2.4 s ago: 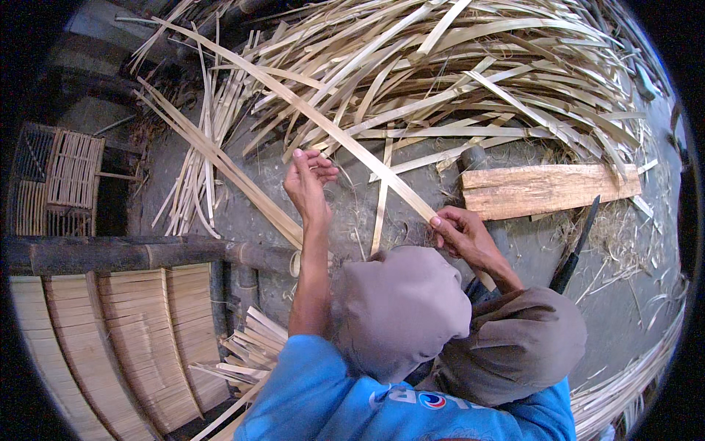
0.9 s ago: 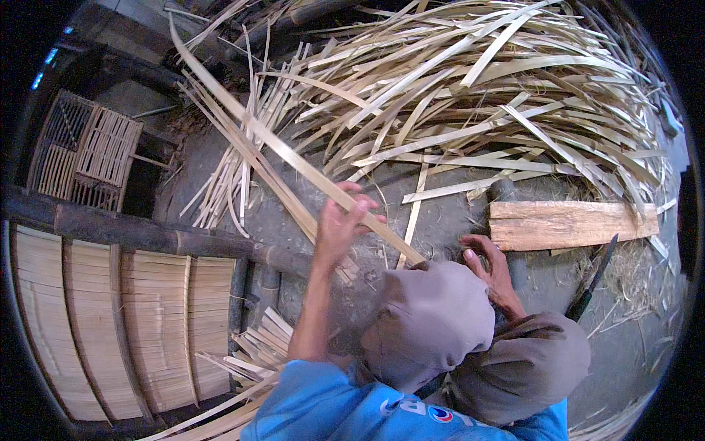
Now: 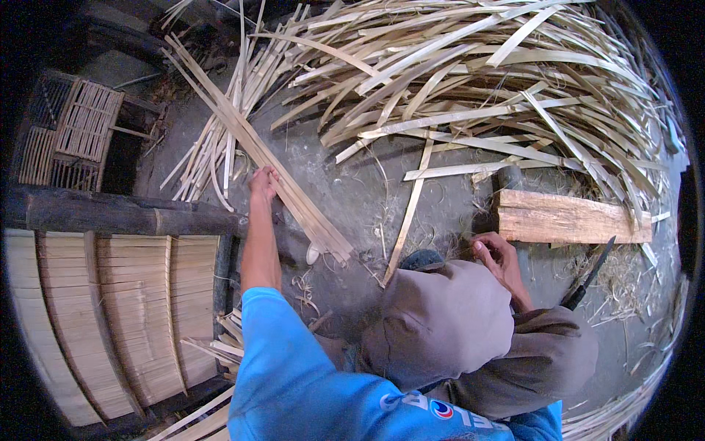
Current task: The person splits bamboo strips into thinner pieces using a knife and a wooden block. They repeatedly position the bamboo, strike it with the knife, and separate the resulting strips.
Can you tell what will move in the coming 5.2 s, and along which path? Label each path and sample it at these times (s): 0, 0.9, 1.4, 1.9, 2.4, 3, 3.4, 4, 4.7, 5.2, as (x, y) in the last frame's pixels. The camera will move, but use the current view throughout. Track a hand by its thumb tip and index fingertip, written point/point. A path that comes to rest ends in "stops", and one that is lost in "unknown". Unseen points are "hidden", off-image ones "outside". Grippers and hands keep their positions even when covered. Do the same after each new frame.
long flat bamboo strip: (253, 149) (279, 154) (278, 153) (278, 153) (278, 153) (278, 153) (278, 153) hidden hidden hidden
black-handled knife: (588, 278) (588, 278) (588, 278) (588, 278) (588, 278) (588, 278) (588, 278) (588, 278) (593, 311) (605, 267)
left hand: (267, 164)/(267, 165) (341, 226)/(329, 220) (323, 212)/(304, 203) (294, 215)/(287, 213) (299, 204)/(293, 206) (283, 204)/(281, 204) (300, 210)/(297, 210) (306, 170)/(303, 161) (532, 240)/(544, 224) (549, 248)/(559, 231)
right hand: (477, 245)/(475, 246) (483, 241)/(481, 242) (480, 243)/(479, 244) (482, 242)/(480, 244) (483, 242)/(481, 245) (483, 240)/(480, 243) (484, 241)/(482, 243) (563, 249)/(564, 246) (591, 313)/(583, 310) (602, 273)/(593, 272)

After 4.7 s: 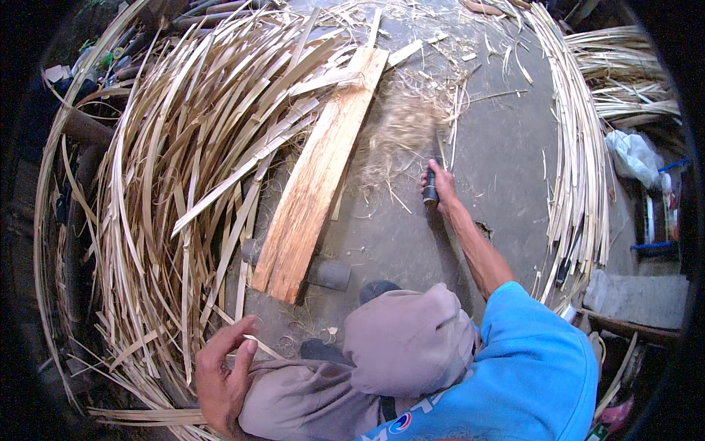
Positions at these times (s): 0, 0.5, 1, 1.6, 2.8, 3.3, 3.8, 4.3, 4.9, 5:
black-handled knife: (433, 154) (374, 148) (356, 123) (354, 130) (213, 251) (242, 272) (245, 278) (254, 281) (241, 231) (270, 198)
long flat bamboo strip: hidden hidden hidden hidden hidden hidden hidden hidden (165, 225) (228, 225)
left hand: (253, 344)/(247, 320) (263, 331)/(255, 306) (197, 299)/(198, 294) outside/(194, 437) (265, 392)/(263, 385) outside outside unknown
right hand: (432, 161)/(426, 170) (375, 162)/(375, 169) (354, 127)/(354, 141) (351, 136)/(350, 147) (239, 272)/(252, 263) (254, 283)/(266, 283) (260, 297)/(267, 298) (260, 303)/(273, 299) (249, 241)/(254, 269) (270, 196)/(269, 225)

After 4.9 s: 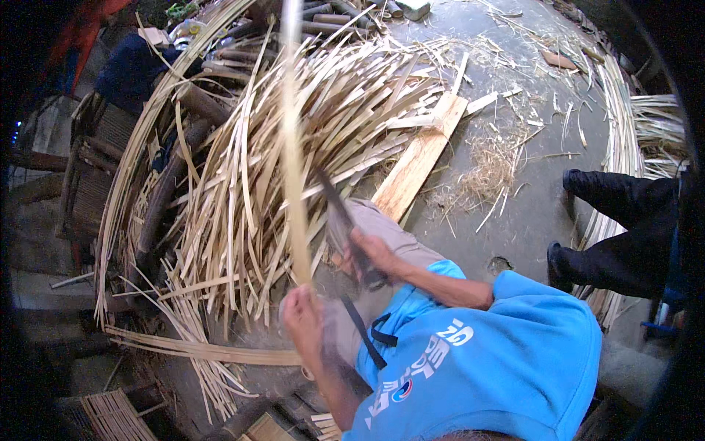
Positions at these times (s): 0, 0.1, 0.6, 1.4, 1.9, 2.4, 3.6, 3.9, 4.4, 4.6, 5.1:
black-handled knife: (348, 226) (372, 211) (384, 193) (422, 137) (449, 140) (416, 166) (396, 229) (411, 199) (385, 239) (419, 186) (408, 201)
long flat bamboo strip: (296, 209) (340, 220) (368, 226) (376, 238) (355, 209) (353, 221) (371, 256) (369, 265) (369, 248) (372, 258) (373, 262)
left hand: (300, 290)/(308, 293) (332, 279)/(340, 285) (362, 289)/(362, 291) (327, 381)/(311, 383) (326, 264)/(320, 270) (332, 268)/(335, 278) (346, 333)/(347, 346) (333, 356)/(341, 359) (358, 292)/(360, 303) (345, 326)/(346, 340) (329, 370)/(333, 379)
right hand: (352, 233)/(347, 251) (373, 211)/(365, 226) (370, 207)/(373, 213) (404, 149)/(407, 153) (431, 152)/(437, 160) (426, 182)/(439, 179) (420, 239)/(429, 230) (420, 203)/(431, 201) (404, 250)/(413, 242) (425, 208)/(434, 209) (426, 211)/(435, 205)

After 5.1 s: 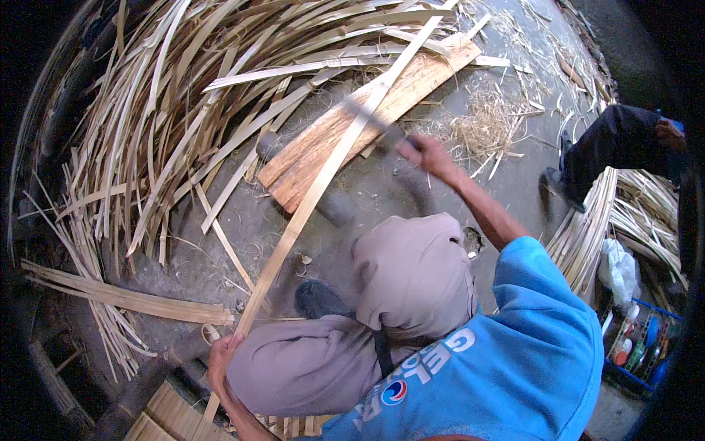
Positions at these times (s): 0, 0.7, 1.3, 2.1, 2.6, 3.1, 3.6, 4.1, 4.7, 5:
black-handled knife: (381, 127) (354, 154) (393, 111) (328, 217) (429, 99) (442, 102) (360, 164) (349, 175) (412, 101) (341, 193)
long flat bamboo strip: (314, 195) (309, 187) (311, 191) (317, 191) (311, 195) (301, 208) (299, 209) (299, 208) (304, 206) (314, 197)
left hand: (237, 336)/(242, 347) (273, 244)/(280, 261) (266, 288)/(264, 291) (292, 252)/(282, 236) (274, 268)/(269, 256) (260, 293)/(258, 298) (268, 268)/(264, 274) (272, 263)/(267, 268) (259, 295)/(247, 276) (293, 252)/(280, 235)
right hand: (402, 145)/(414, 143) (370, 181)/(381, 177) (400, 137)/(414, 147) (361, 229)/(371, 215) (420, 114)/(427, 125) (441, 105)/(442, 119) (385, 187)/(392, 206) (376, 184)/(368, 206) (418, 132)/(435, 133) (365, 211)/(379, 196)

